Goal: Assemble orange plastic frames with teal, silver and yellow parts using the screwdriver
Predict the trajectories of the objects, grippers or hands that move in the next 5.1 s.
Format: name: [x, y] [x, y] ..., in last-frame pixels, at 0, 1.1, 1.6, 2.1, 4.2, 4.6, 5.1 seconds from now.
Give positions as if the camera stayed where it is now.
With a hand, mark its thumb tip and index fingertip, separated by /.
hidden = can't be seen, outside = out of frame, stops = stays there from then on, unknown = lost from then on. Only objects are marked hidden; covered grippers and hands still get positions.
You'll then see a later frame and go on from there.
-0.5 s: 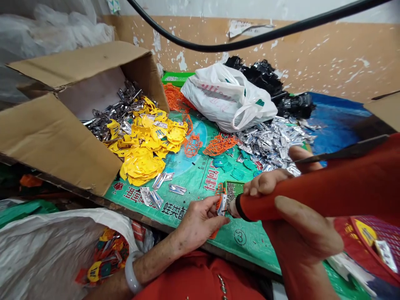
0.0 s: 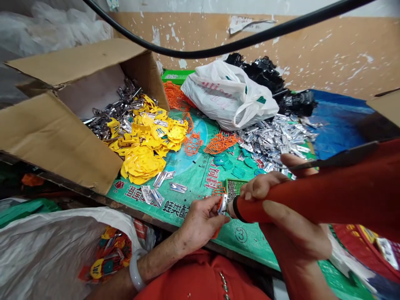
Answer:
orange electric screwdriver: [331, 193] [379, 187] [364, 185] [342, 185] [389, 87] stops
orange plastic frame with teal and silver parts: [221, 208] [219, 205] [224, 204] [222, 203] [208, 222] [190, 215] [183, 212]
left hand: [231, 218]/[229, 216] [225, 214]/[225, 205] [229, 208]/[226, 220] [229, 208]/[228, 218] [209, 199]/[207, 206] [181, 196]/[191, 196] [180, 196]/[184, 185]
right hand: [265, 199]/[284, 158] [293, 189]/[318, 160] [286, 192]/[307, 160] [274, 192]/[301, 150] unknown

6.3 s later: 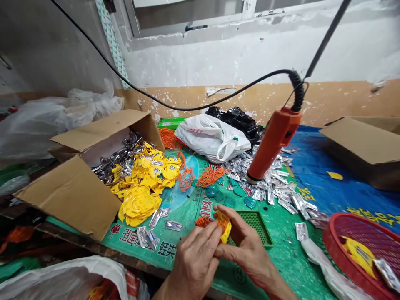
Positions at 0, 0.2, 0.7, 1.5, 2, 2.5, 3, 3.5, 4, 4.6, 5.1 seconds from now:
orange plastic frame with teal and silver parts: [205, 223] [200, 232] [203, 235] [207, 232] [208, 231] [207, 232] [207, 258] [207, 289] [208, 291] [209, 287] [215, 288]
yellow plastic shell with blue stripes: [224, 226] [234, 239] [236, 240] [236, 242] [235, 243] [235, 249] [225, 245] [218, 247] [221, 249] [216, 242] [221, 244]
left hand: [210, 246]/[225, 226] [217, 254]/[230, 236] [226, 260]/[235, 241] [223, 257]/[235, 243] [220, 257]/[236, 240] [212, 261]/[236, 241] [218, 263]/[232, 258] [211, 229]/[219, 245] [219, 246]/[222, 255] [222, 245]/[224, 247] [224, 248]/[226, 248]
right hand: [215, 249]/[219, 207] [234, 268]/[238, 209] [237, 271]/[240, 214] [231, 274]/[239, 217] [225, 271]/[237, 222] [221, 272]/[232, 224] [215, 255]/[219, 220] [217, 247]/[211, 229] [216, 250]/[212, 220] [216, 254]/[216, 226] [218, 259]/[214, 233]

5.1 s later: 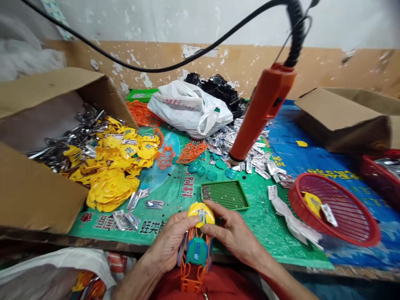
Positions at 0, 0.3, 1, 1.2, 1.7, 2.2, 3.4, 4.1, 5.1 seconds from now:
orange electric screwdriver: [261, 112] [261, 112] [282, 140] [290, 154] [290, 158] [288, 161] [293, 170] [290, 172] [309, 176]
orange plastic frame with teal and silver parts: [196, 253] [194, 252] [198, 250] [203, 251] stops
yellow plastic shell with blue stripes: [201, 215] [200, 216] [202, 213] [207, 214] stops
left hand: [204, 218]/[207, 217] [205, 218]/[208, 220] [206, 213]/[207, 218] [213, 214]/[213, 222] [212, 213]/[212, 221] [215, 213]/[215, 221] [215, 215]/[216, 220] [216, 217]/[217, 222] [214, 212]/[215, 219]
right hand: [199, 228]/[195, 206] [236, 189]/[244, 167] [245, 156]/[253, 148] [250, 165]/[256, 162] [251, 167]/[260, 167] [249, 170]/[256, 172] [248, 175]/[258, 145] [239, 186]/[245, 165] [262, 191]/[277, 143]

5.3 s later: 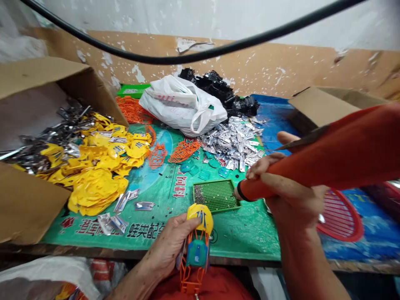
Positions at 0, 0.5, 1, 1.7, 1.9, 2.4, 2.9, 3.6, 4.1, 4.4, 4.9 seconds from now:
orange electric screwdriver: [322, 160] [290, 154] [286, 156] [281, 161] [282, 159] [315, 170] [287, 182] [285, 184] [281, 197] [286, 192] [325, 173]
left hand: [206, 217]/[208, 223] [207, 215]/[207, 224] [208, 215]/[207, 223] [208, 220]/[207, 225] [210, 221]/[207, 226] [208, 217]/[209, 218] [204, 216]/[204, 217] [204, 216]/[205, 217] [203, 216]/[204, 216] [202, 217]/[201, 217] [205, 216]/[205, 219]
right hand: [261, 171]/[280, 144] [245, 167]/[255, 165] [242, 167]/[258, 156] [241, 169]/[260, 156] [243, 170]/[260, 152] [275, 176]/[286, 136] [257, 195]/[266, 168] [248, 200]/[255, 156] [231, 210]/[244, 169] [217, 210]/[230, 173] [259, 187]/[269, 162]

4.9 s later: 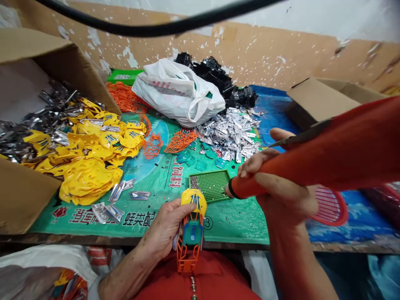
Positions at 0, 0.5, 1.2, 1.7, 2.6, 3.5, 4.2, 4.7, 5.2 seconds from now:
orange electric screwdriver: [322, 157] [290, 152] [284, 154] [282, 153] [317, 164] [300, 168] [304, 181] [302, 185] [274, 126]
orange plastic frame with teal and silver parts: [191, 235] [193, 236] [193, 239] [193, 240] [199, 240] [198, 241] [200, 246] [197, 245] [190, 238]
yellow plastic shell with blue stripes: [194, 202] [194, 202] [197, 205] [199, 206] [207, 207] [206, 208] [206, 212] [205, 210] [200, 203]
left hand: [200, 205]/[200, 207] [201, 204]/[200, 209] [204, 208]/[204, 212] [206, 208]/[205, 214] [204, 208]/[207, 208] [203, 208]/[207, 210] [204, 211]/[209, 217] [203, 211]/[206, 210] [190, 208]/[192, 208]
right hand: [255, 173]/[266, 149] [243, 160]/[256, 158] [243, 161]/[257, 144] [244, 159]/[261, 144] [272, 175]/[291, 131] [241, 187]/[250, 164] [233, 202]/[249, 160] [241, 203]/[259, 155] [244, 145]/[262, 125]

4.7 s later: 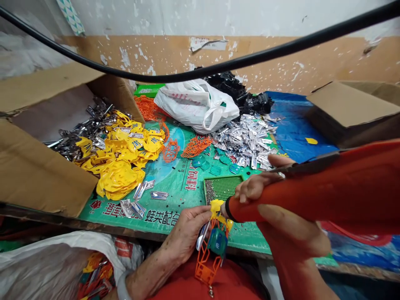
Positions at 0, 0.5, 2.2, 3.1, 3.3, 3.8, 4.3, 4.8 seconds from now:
orange electric screwdriver: [322, 190] [291, 132] [244, 113] stops
orange plastic frame with teal and silver parts: [213, 245] [207, 237] hidden hidden hidden hidden hidden hidden
yellow plastic shell with blue stripes: [221, 212] [216, 205] hidden hidden hidden hidden hidden hidden
bare orange plastic frame: [171, 151] [171, 151] [171, 151] [163, 155] [162, 175] [180, 192] [190, 213] [185, 201]
left hand: [218, 213]/[221, 213] [207, 208]/[208, 209] outside/[76, 273] [166, 157]/[168, 163] [156, 169]/[159, 173] [171, 189]/[172, 190] [186, 193]/[189, 186] [184, 190]/[186, 185]
right hand: [258, 201]/[274, 159] [260, 151]/[278, 131] [108, 253]/[97, 257] [193, 177]/[195, 170] [205, 165]/[209, 158] [208, 162]/[211, 156] [185, 191]/[180, 187] [191, 205]/[186, 196]

